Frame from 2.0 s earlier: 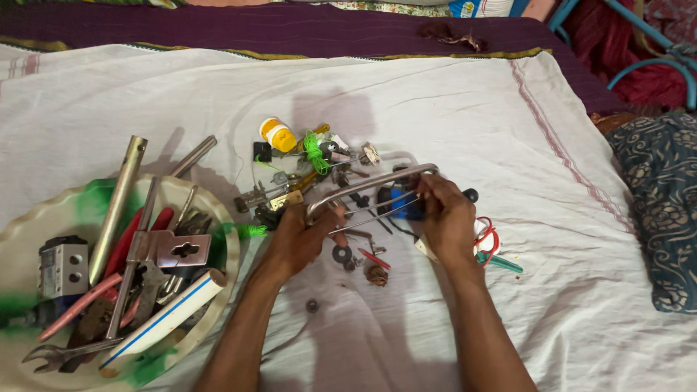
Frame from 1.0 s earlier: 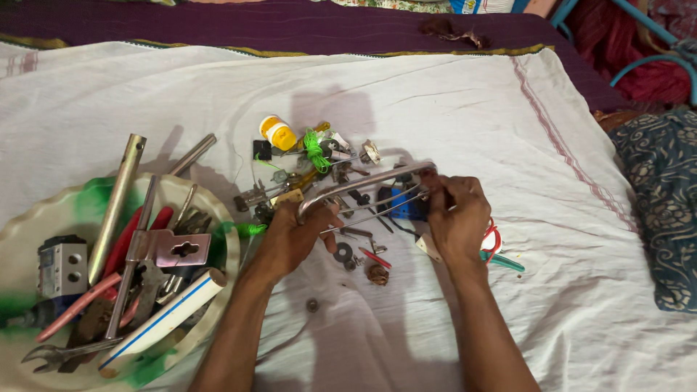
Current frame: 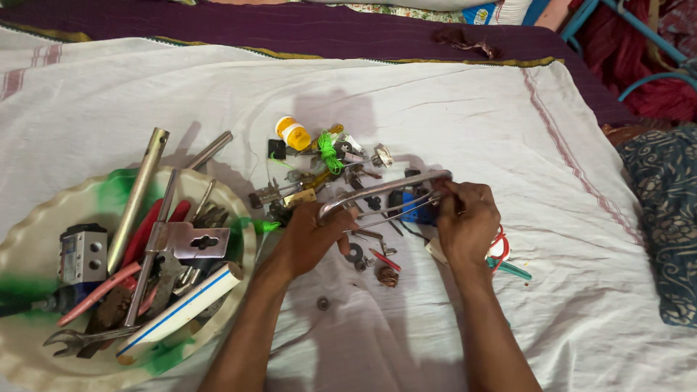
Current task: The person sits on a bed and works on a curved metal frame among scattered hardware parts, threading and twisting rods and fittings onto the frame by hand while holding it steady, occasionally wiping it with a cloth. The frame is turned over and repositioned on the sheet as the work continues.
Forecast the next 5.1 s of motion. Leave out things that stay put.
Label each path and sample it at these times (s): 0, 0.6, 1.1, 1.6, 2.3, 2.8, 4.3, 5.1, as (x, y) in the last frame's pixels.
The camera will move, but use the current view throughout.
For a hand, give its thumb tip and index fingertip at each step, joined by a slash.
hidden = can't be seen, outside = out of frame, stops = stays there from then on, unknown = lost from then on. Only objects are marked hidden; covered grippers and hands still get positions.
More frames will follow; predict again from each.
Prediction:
small maroon wiping cloth: (443, 191) (447, 190) (457, 189) (450, 185) (433, 188) (396, 205) (373, 215) (415, 187)
left hand: (352, 217)/(352, 235) (352, 214)/(353, 234) (351, 218)/(353, 232) (357, 222)/(358, 231) (366, 237)/(349, 254) (361, 238)/(350, 249) (359, 241)/(365, 239) (364, 234)/(356, 245)
right hand: (451, 193)/(444, 184) (455, 193)/(451, 180) (463, 188)/(460, 184) (453, 185)/(454, 173) (433, 193)/(439, 178) (399, 206)/(399, 188) (373, 224)/(369, 204) (420, 199)/(422, 189)

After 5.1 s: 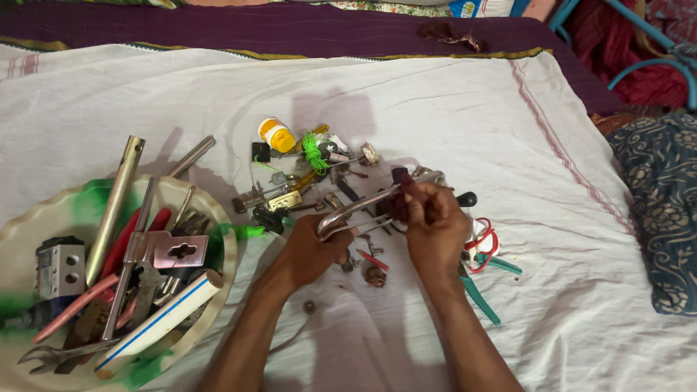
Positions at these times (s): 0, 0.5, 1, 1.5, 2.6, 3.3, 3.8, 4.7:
curved chrome metal frame with rods: (379, 205) (380, 197) (380, 204) (368, 206) (377, 204) (379, 204) (379, 203) (393, 191)
small maroon wiping cloth: (403, 185) (371, 207) (437, 181) (379, 202) (394, 197) (443, 182) (437, 178) (354, 214)
right hand: (409, 196)/(410, 186) (376, 213)/(383, 201) (437, 179)/(441, 184) (385, 208)/(390, 198) (404, 201)/(406, 192) (448, 182)/(452, 176) (431, 187)/(437, 164) (365, 227)/(356, 204)

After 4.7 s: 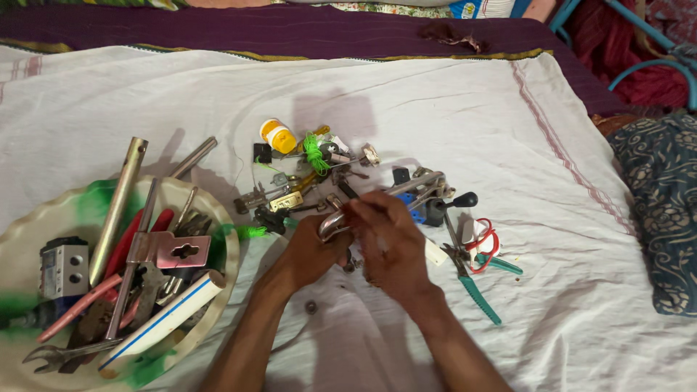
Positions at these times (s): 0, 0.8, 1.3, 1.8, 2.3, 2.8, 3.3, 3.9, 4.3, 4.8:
curved chrome metal frame with rods: (394, 192) (382, 204) (380, 204) (383, 203) (381, 196) (376, 198) (377, 200) (365, 196) (378, 181) (380, 176)
small maroon wiping cloth: (355, 215) (437, 182) (423, 201) (414, 204) (362, 229) (394, 206) (434, 197) (379, 215) (326, 243) (384, 211)
left hand: (348, 238)/(353, 239) (358, 233)/(352, 242) (353, 234)/(347, 244) (357, 232)/(348, 245) (348, 236)/(356, 237) (351, 229)/(345, 238) (350, 221)/(350, 227) (318, 199)/(327, 212) (302, 197)/(317, 210) (297, 190)/(312, 207)
right hand: (366, 228)/(357, 205) (442, 187)/(438, 170) (424, 204)/(418, 191) (423, 213)/(407, 192) (361, 231)/(352, 211) (406, 219)/(388, 199) (433, 192)/(434, 187) (386, 225)/(373, 206) (335, 248)/(324, 224) (393, 215)/(384, 194)

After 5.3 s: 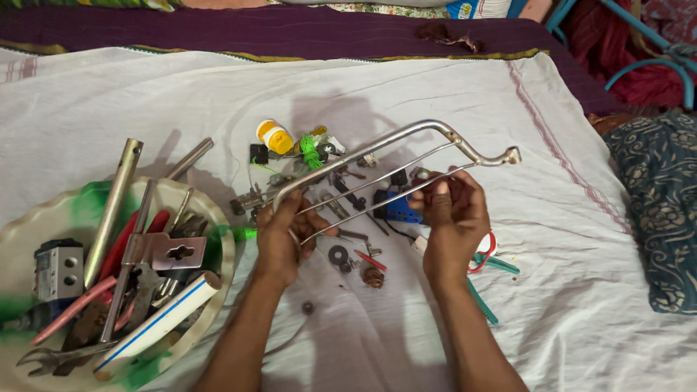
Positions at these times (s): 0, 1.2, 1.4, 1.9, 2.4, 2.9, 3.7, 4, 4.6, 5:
curved chrome metal frame with rods: (383, 176) (394, 185) (393, 185) (365, 204) (345, 203) (336, 208) stops
small maroon wiping cloth: (444, 195) (452, 187) (450, 185) (416, 199) (394, 211) (440, 192) (410, 205) (390, 221) (367, 233) (364, 234)
left hand: (293, 193)/(306, 210) (270, 190)/(325, 187) (323, 211)/(327, 193) (289, 212)/(300, 182) (251, 187)/(285, 175) (261, 183)/(286, 180) (260, 179)/(285, 183) (258, 181)/(285, 185) (256, 178)/(281, 182) (256, 178)/(279, 184)
right hand: (442, 183)/(448, 170) (465, 178)/(456, 179) (466, 178)/(456, 181) (429, 188)/(425, 192) (407, 200)/(400, 196) (441, 192)/(444, 181) (408, 210)/(411, 199) (389, 224)/(387, 213) (359, 238)/(360, 224) (354, 243)/(354, 225)

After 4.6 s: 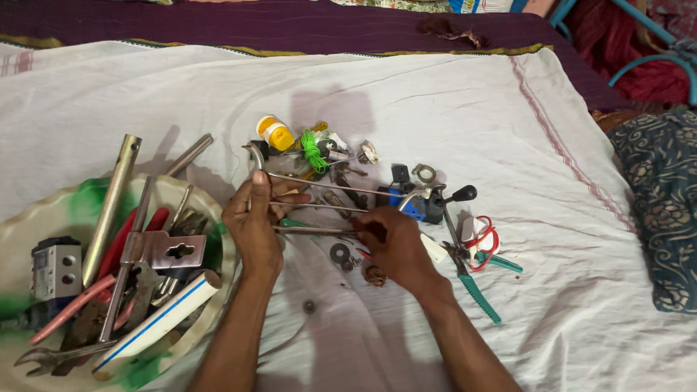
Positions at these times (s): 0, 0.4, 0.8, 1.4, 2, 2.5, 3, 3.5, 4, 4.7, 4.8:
small maroon wiping cloth: (368, 231) (365, 232) (373, 232) (368, 232) (368, 232) (370, 231) (370, 231) (365, 234) (343, 247) (340, 244) (355, 243)
right hand: (361, 235)/(361, 221) (355, 241)/(355, 222) (365, 238)/(367, 224) (362, 238)/(362, 226) (357, 241)/(362, 229) (364, 242)/(362, 230) (363, 240)/(360, 231) (356, 245)/(356, 232) (344, 249)/(336, 239) (342, 249)/(338, 235) (359, 249)/(354, 235)

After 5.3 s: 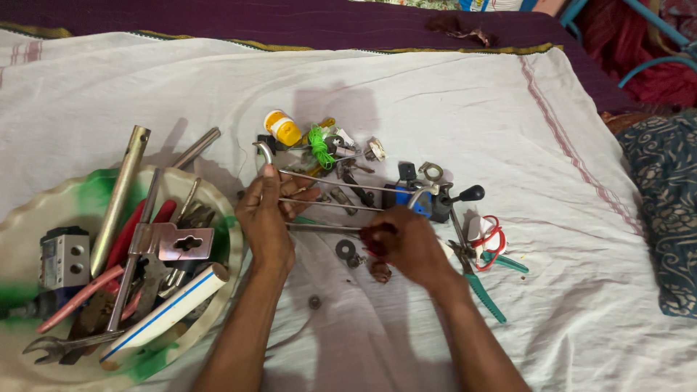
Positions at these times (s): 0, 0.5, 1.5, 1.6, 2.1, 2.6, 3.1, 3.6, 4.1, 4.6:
curved chrome metal frame with rods: (343, 206) (348, 204) (363, 205) (366, 205) (371, 202) stops
small maroon wiping cloth: (376, 237) (343, 241) (316, 230) (325, 230) (324, 223) (333, 219) (338, 219) (327, 224) stops
left hand: (266, 170)/(290, 179) (261, 169)/(292, 172) (287, 175)/(316, 169) (291, 181)/(315, 173) (299, 178)/(323, 174) (294, 178)/(316, 170) (295, 176)/(320, 168) (298, 176)/(323, 168) (294, 175)/(319, 169) (292, 177)/(315, 170)
right hand: (377, 237)/(372, 224) (349, 239)/(347, 227) (314, 236)/(305, 219) (328, 236)/(318, 222) (314, 231)/(312, 214) (321, 223)/(319, 229) (323, 226)/(318, 221) (310, 226)/(307, 218) (319, 229)/(316, 220) (320, 227)/(319, 220)

